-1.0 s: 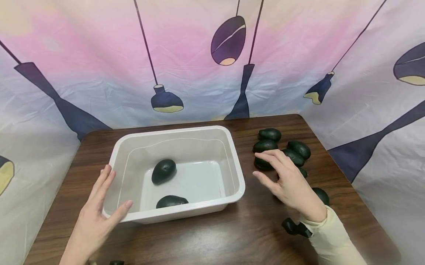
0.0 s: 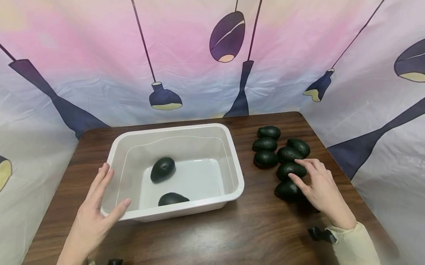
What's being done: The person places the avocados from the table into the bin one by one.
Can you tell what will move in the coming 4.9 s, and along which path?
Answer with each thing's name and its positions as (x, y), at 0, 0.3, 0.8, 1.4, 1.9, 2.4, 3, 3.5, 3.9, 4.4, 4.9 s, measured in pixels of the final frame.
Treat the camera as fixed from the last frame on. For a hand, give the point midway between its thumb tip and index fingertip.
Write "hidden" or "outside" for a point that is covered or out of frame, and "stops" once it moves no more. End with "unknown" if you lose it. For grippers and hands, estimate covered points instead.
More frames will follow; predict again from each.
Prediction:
dark green avocado: (288, 191) (288, 191) (288, 191) (288, 191) (288, 191) (288, 191) (290, 190) (289, 189) (289, 186) (287, 180) (285, 174)
right hand: (288, 169) (292, 171) (295, 175) (294, 177) (288, 178) (284, 183) (285, 188) (284, 188) (284, 185) (282, 181) (281, 174)

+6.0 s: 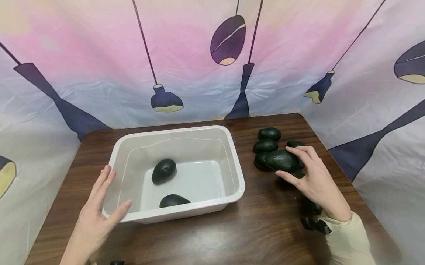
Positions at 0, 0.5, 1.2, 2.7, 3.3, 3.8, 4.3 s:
dark green avocado: (282, 161) (274, 157) (266, 153) (251, 152) (243, 154) (237, 156) (232, 158)
right hand: (278, 162) (271, 158) (262, 155) (247, 153) (239, 156) (233, 157) (228, 159)

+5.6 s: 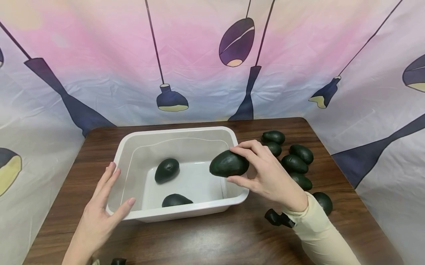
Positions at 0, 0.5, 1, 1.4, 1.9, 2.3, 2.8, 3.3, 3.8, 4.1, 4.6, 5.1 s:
dark green avocado: (229, 164) (158, 189) stops
right hand: (224, 166) (223, 166) (225, 164) (232, 162) (243, 161) (255, 161) (275, 166) (295, 171) (308, 178) (309, 180) (310, 186) (309, 190)

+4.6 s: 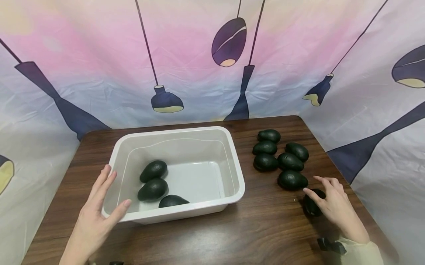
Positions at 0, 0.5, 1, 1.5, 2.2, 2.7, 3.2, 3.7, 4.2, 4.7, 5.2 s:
dark green avocado: (313, 202) (313, 202) (313, 202) (314, 201) (315, 195) (315, 186) (310, 177) (302, 169) (291, 163) (286, 158) (277, 155)
right hand: (305, 183) (305, 187) (303, 192) (309, 195) (308, 190) (307, 181) (303, 172) (295, 165) (285, 160) (279, 156) (270, 153)

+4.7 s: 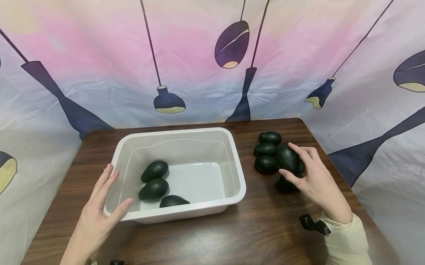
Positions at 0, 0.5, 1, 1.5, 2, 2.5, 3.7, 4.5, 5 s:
dark green avocado: (288, 160) (280, 157) (274, 155) (265, 153) (260, 152) (253, 152) (240, 156) (232, 162) (228, 163)
right hand: (280, 158) (272, 155) (267, 154) (259, 153) (253, 153) (246, 153) (234, 158) (226, 163) (223, 164)

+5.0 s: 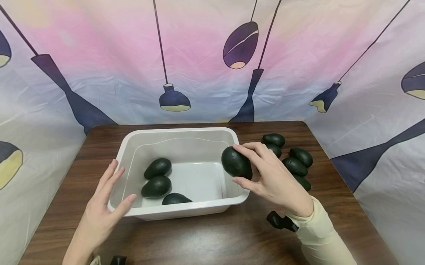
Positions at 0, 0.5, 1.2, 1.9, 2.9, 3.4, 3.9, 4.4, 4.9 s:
dark green avocado: (236, 163) (192, 186) stops
right hand: (229, 164) (231, 162) (245, 158) (273, 154) (290, 164) (288, 171) (287, 176) (287, 182) (288, 181)

